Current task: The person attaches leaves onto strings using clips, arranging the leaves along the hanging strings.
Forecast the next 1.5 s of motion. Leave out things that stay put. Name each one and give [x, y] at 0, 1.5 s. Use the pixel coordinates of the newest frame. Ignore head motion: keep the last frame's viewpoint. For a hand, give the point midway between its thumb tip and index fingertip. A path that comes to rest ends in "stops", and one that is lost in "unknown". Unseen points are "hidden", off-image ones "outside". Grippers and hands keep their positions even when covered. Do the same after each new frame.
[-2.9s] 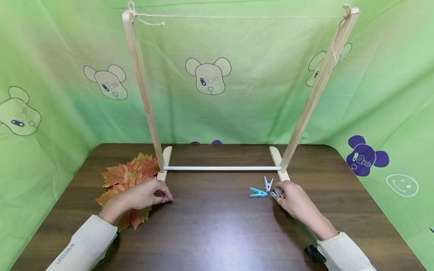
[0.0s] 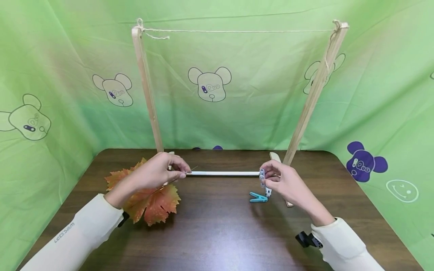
orange maple leaf: [151, 199] [168, 178]
pale lavender clothespin: [262, 178] [250, 148]
left hand: [198, 176] [205, 143]
right hand: [273, 176] [261, 144]

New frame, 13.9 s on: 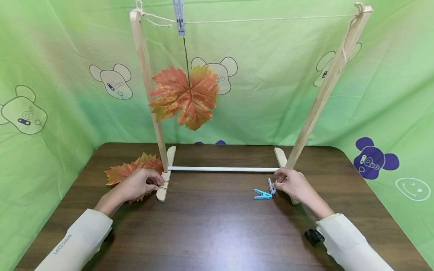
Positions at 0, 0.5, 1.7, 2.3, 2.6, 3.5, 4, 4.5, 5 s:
orange maple leaf: [132, 171] [133, 170] [134, 177] [131, 182] [129, 183] [128, 201] [135, 211] [145, 217] [158, 212]
pale lavender clothespin: [272, 186] [270, 186] [270, 179] [271, 173] [270, 170] [269, 160] [269, 148] [271, 137] [267, 125]
left hand: [172, 186] [173, 186] [174, 187] [175, 185] [177, 184] [187, 179] [196, 173] [205, 168] [213, 160]
right hand: [285, 181] [279, 180] [282, 178] [282, 174] [280, 171] [278, 156] [278, 144] [280, 131] [278, 120]

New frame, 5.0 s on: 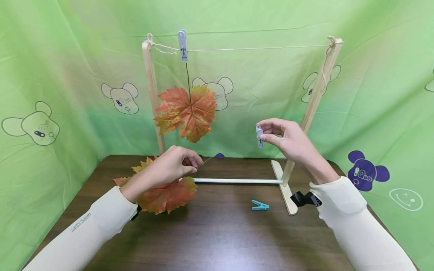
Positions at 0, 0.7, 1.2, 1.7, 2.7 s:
orange maple leaf: [167, 191] [185, 184] [201, 172] [211, 162] [224, 138]
pale lavender clothespin: [260, 136] [257, 120] [252, 106] [253, 93] [243, 65]
left hand: [211, 168] [221, 153] [229, 136] [234, 125] [241, 98]
right hand: [270, 132] [267, 116] [263, 101] [263, 87] [254, 59]

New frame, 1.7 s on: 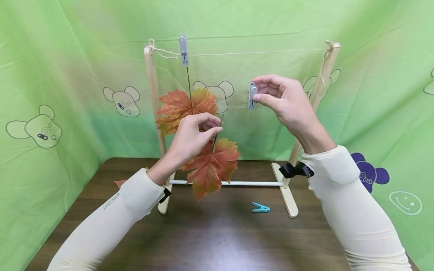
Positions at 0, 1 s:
orange maple leaf: [211, 164] [224, 140]
pale lavender clothespin: [252, 96] [243, 69]
left hand: [234, 127] [241, 101]
right hand: [262, 90] [253, 63]

